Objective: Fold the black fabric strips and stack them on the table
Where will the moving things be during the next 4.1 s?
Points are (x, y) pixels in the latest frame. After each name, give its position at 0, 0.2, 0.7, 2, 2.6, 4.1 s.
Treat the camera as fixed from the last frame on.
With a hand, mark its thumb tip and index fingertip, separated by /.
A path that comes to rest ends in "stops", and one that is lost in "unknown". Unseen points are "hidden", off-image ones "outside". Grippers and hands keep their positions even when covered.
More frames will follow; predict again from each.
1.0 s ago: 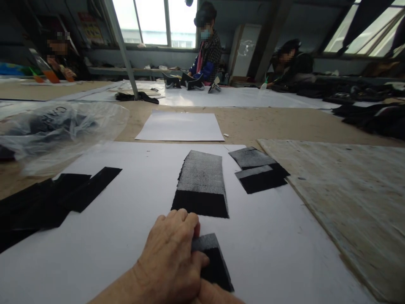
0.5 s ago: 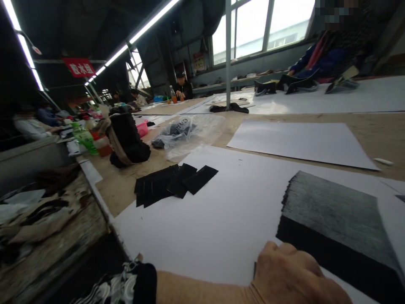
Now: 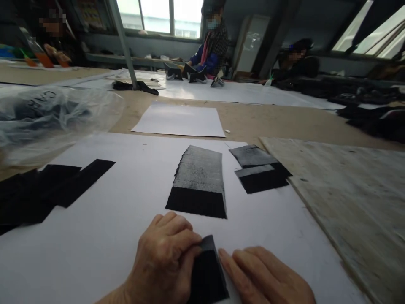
black fabric strip with a gray edge: (195, 272) (193, 274) (189, 275) (188, 277) (174, 277) (156, 275)
left hand: (191, 239)/(201, 243) (191, 239)/(202, 247) (204, 249)/(210, 250) (184, 255)/(196, 251) (161, 253)/(179, 249) (139, 255)/(139, 282)
right hand: (240, 272)/(222, 253) (234, 273)/(214, 247) (234, 267)/(214, 248) (222, 264)/(203, 253) (203, 257)/(192, 251) (161, 250)/(162, 275)

